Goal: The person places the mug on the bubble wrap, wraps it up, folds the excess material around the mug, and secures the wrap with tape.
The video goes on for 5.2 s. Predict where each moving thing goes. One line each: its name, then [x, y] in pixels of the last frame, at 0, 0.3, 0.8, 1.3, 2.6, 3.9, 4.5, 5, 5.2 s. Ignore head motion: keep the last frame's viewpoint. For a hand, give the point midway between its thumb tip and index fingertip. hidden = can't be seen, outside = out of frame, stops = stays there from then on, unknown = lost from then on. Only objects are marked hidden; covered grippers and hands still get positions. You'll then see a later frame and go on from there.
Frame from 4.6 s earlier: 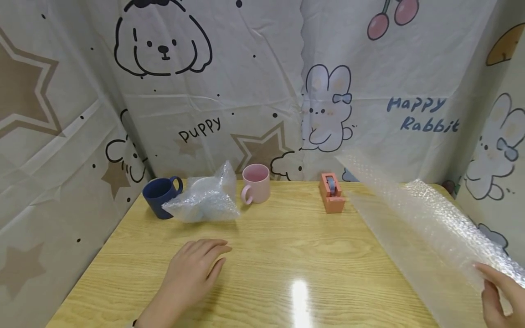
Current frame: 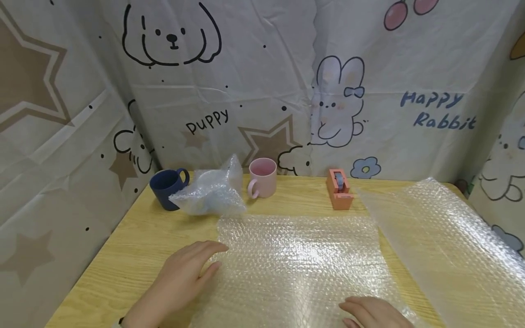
pink mug: [262, 178] [262, 178] [262, 178] [269, 175] [270, 175] [285, 186] [305, 229] [309, 248] [308, 248]
left hand: [220, 253] [244, 231] [266, 184] [265, 172] [265, 166] [281, 182] [301, 223] [306, 243] [306, 244]
right hand: [332, 308] [337, 300] [340, 298] [334, 289] [355, 248] [356, 254] [356, 257] stops

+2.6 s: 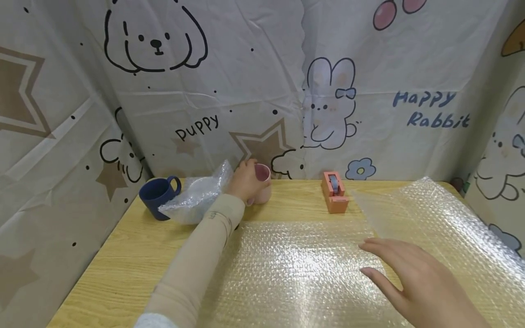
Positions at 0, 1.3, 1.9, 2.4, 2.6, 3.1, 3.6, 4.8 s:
pink mug: [261, 182] [271, 198] [294, 243] [299, 263] [298, 263] [295, 263] stops
clear bubble wrap sheet: [294, 274] [294, 274] [294, 274] [294, 274] [294, 274] [294, 274] [294, 274] [311, 299]
left hand: [258, 171] [273, 188] [295, 230] [300, 251] [300, 252] [297, 251] [293, 251] [274, 248]
right hand: [350, 256] [351, 262] [351, 266] [347, 266] [348, 266] [347, 267] [353, 245] [345, 227]

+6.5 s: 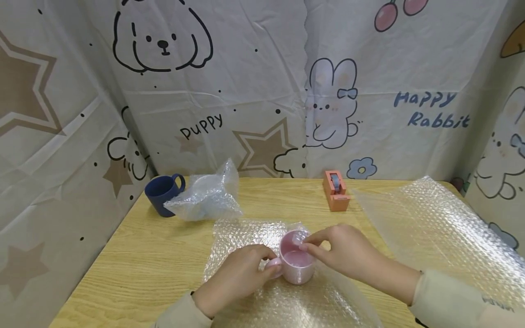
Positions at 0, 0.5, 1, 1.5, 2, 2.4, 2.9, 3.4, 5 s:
clear bubble wrap sheet: [299, 292] [296, 293] [281, 289] [281, 289] [280, 290] [284, 289] [290, 290] [301, 293] [303, 294]
left hand: [273, 261] [269, 256] [222, 221] [215, 225] [228, 226] [246, 222] [270, 229] [288, 254] [287, 263]
right hand: [295, 245] [301, 259] stops

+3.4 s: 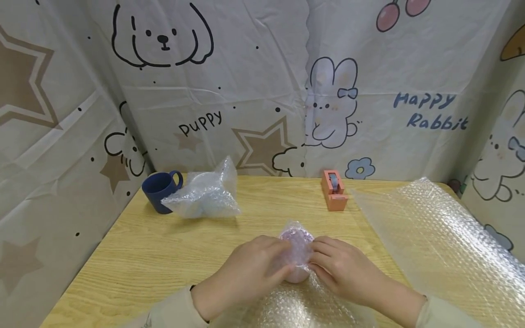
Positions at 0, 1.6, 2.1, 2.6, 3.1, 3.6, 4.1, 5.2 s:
clear bubble wrap sheet: [299, 292] [300, 292] [301, 294] [301, 294] [299, 293] [291, 292] [291, 285] [290, 284]

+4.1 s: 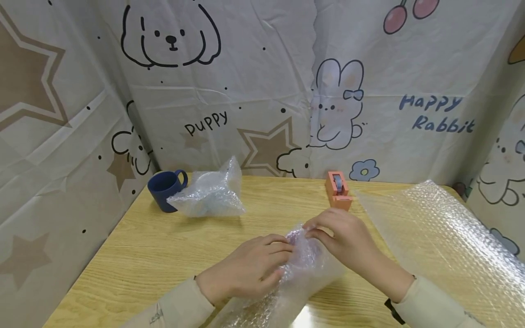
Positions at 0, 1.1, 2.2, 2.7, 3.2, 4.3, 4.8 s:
clear bubble wrap sheet: [295, 285] [294, 284] [284, 283] [282, 283] [281, 285] [295, 279] [297, 273]
right hand: [298, 231] [294, 230] [301, 243] stops

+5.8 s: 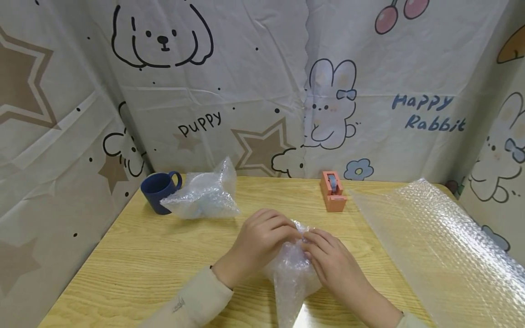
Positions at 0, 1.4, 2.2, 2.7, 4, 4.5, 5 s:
clear bubble wrap sheet: [293, 274] [294, 274] [302, 270] stops
left hand: [291, 232] [289, 247] [288, 254] stops
right hand: [296, 246] [298, 248] [316, 234] [329, 222] [329, 198] stops

